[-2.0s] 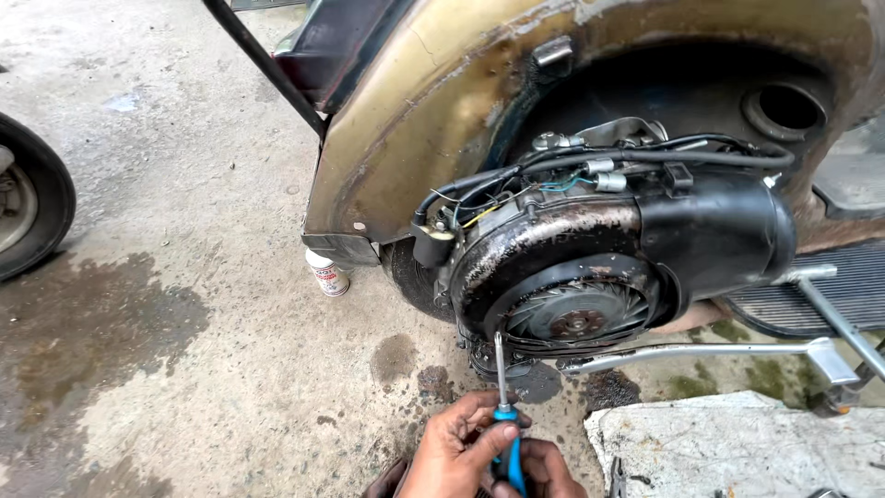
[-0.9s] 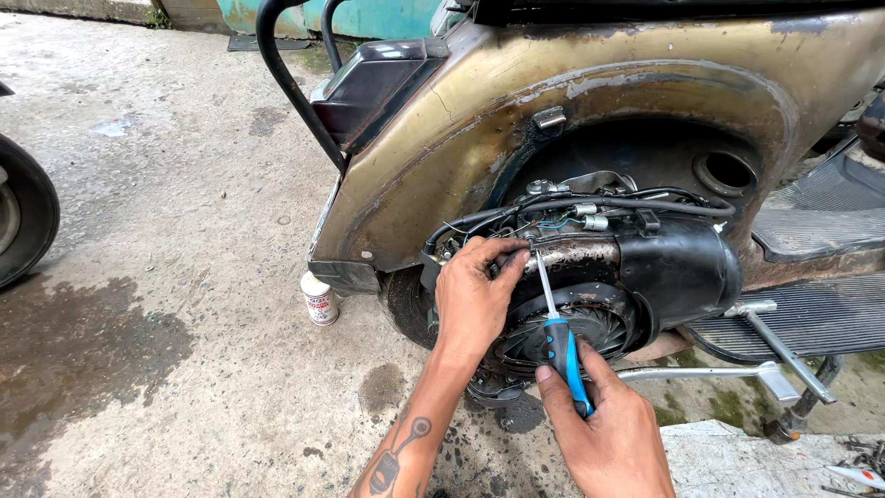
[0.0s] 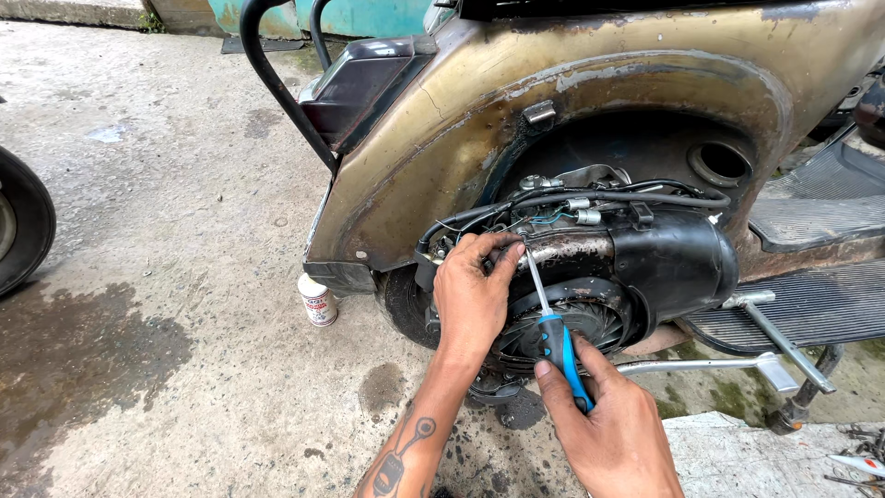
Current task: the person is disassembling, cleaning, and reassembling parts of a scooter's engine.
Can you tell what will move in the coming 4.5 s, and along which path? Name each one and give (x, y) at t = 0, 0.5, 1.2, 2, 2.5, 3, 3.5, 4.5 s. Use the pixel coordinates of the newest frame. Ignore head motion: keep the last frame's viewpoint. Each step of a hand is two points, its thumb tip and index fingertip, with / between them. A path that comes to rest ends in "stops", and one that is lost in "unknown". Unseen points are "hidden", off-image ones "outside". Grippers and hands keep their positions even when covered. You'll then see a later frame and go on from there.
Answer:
blue and black screwdriver: (552, 326) (558, 328) (559, 332) (546, 327) (543, 334) (550, 308) (543, 326) (556, 323)
left hand: (518, 247)/(519, 241) (512, 264)/(517, 250) (549, 318)/(579, 320) (527, 275)/(541, 279) (535, 277)/(519, 243) (532, 267)/(530, 238) (534, 271)/(524, 242) (567, 309)/(578, 308)
right hand: (544, 362)/(545, 338) (565, 349)/(547, 356) (549, 386)/(589, 347) (525, 368)/(544, 376) (557, 366)/(513, 365) (540, 339)/(561, 341) (563, 357)/(540, 381) (563, 396)/(579, 362)

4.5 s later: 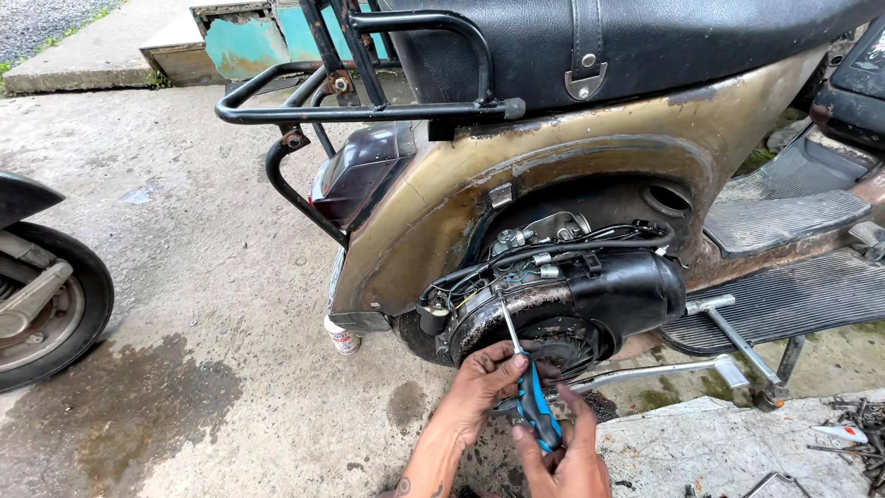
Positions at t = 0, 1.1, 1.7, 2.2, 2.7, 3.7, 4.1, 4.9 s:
left hand: (529, 359)/(540, 354) (516, 363)/(526, 364) (511, 364)/(517, 360) (517, 368)/(513, 367) (515, 362)/(511, 369) (521, 364)/(524, 371) stops
right hand: (532, 422)/(547, 391) (537, 410)/(507, 408) (521, 423)/(526, 420) (517, 425)/(508, 430) (514, 428)/(521, 445) (523, 424)/(537, 440) (523, 423)/(536, 440) (517, 420)/(515, 432)

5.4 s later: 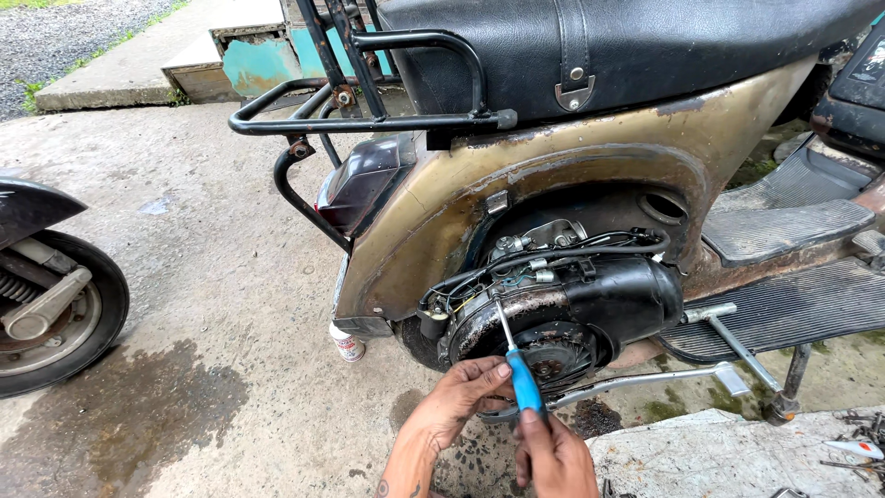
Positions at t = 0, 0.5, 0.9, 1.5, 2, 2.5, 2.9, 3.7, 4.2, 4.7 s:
right hand: (522, 414)/(522, 447) (548, 401)/(511, 440) (532, 406)/(507, 442) (530, 410)/(514, 438) (510, 423)/(504, 447) (532, 408)/(510, 446) (523, 414)/(508, 440) (527, 410)/(521, 449) (541, 401)/(511, 440) (539, 400)/(501, 443)

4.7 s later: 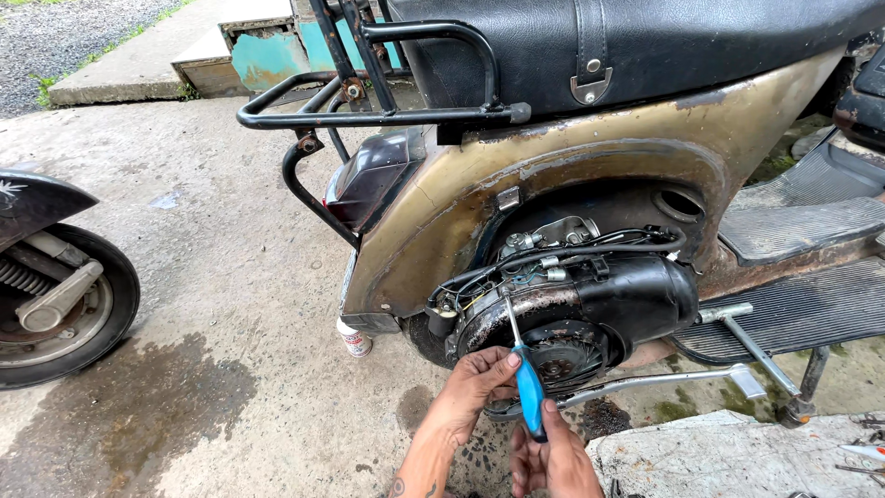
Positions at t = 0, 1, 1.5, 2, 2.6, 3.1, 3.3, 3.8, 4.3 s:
blue and black screwdriver: (523, 360) (525, 363) (539, 397) (547, 410) (536, 406) (535, 403) (533, 404) (521, 417) (517, 417)
left hand: (520, 359)/(525, 365) (492, 346)/(496, 350) (490, 390)/(455, 362) (494, 375)/(454, 366) (468, 394)/(461, 379) (471, 392)/(468, 391) (469, 395)/(466, 386) (458, 393)/(463, 390) (465, 398)/(449, 363)
right hand: (548, 399)/(510, 442) (519, 396)/(525, 414) (544, 438)/(545, 461) (552, 450)/(561, 473) (537, 445)/(548, 469) (537, 443)/(550, 468) (537, 445)/(549, 468) (524, 455)/(538, 476) (520, 456)/(540, 476)

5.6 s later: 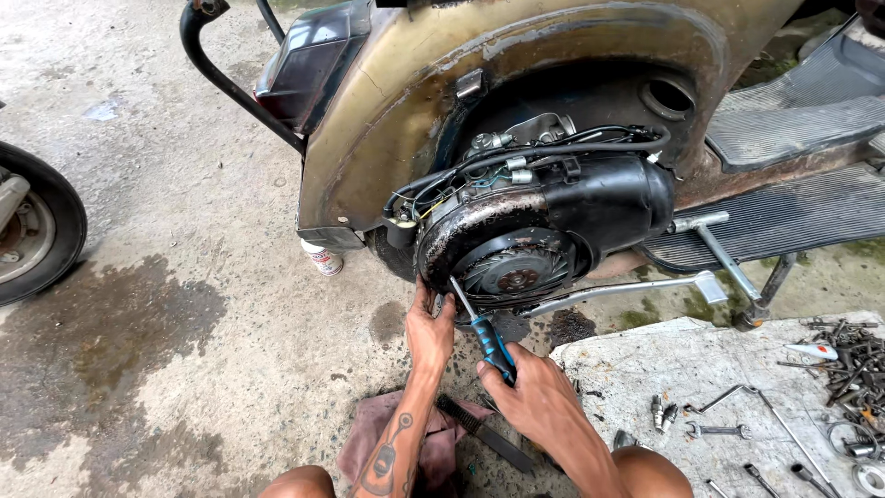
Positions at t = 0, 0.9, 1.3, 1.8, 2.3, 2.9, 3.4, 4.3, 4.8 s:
blue and black screwdriver: (483, 329) (580, 432) (577, 466) (556, 444) (538, 438) (537, 438) (497, 413) (447, 355) (459, 343)
left hand: (452, 295)/(419, 275) (522, 399)/(524, 389) (586, 451)/(567, 444) (556, 425)/(562, 426) (540, 422)/(546, 424) (546, 421)/(546, 422) (509, 375)/(513, 387) (394, 284)/(402, 286) (406, 278)/(407, 265)
right hand: (483, 366)/(507, 380) (590, 471)/(591, 476) (576, 482)/(574, 490) (620, 427)/(622, 417) (611, 408)/(612, 396) (603, 401)/(605, 395) (516, 386)/(521, 380) (456, 382)/(457, 394) (464, 373)/(464, 380)

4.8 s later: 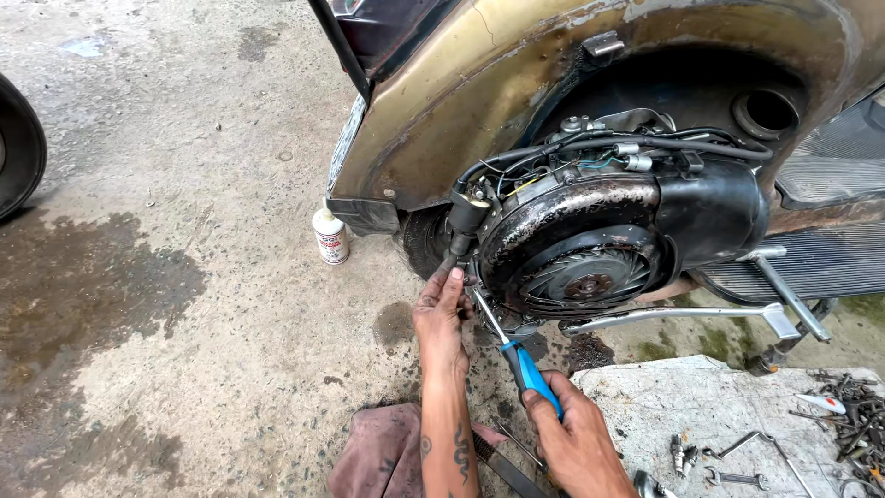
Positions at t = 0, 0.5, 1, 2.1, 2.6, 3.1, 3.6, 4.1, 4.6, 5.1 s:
blue and black screwdriver: (516, 356) (548, 382) (639, 435) outside stops
small shiny metal cover: (651, 486) (651, 486) (651, 486) (658, 492) (598, 462) (582, 456) (529, 361) (525, 342) (510, 332) (487, 330)
left hand: (459, 272)/(455, 259) (466, 305)/(471, 309) (432, 334)/(438, 332) (542, 441)/(539, 447) (558, 438)/(557, 443) (552, 435)/(552, 443) (493, 352)/(492, 349) (476, 335)/(475, 327) (480, 353)/(476, 344) (483, 363)/(478, 348)
right hand: (529, 392)/(524, 400) (566, 419)/(567, 427) (664, 460)/(662, 444) outside/(679, 483) (598, 493)/(613, 455) (583, 482)/(601, 444) (537, 395)/(546, 347) (526, 368)/(539, 330) (515, 354)/(523, 325) (486, 349)/(498, 320)

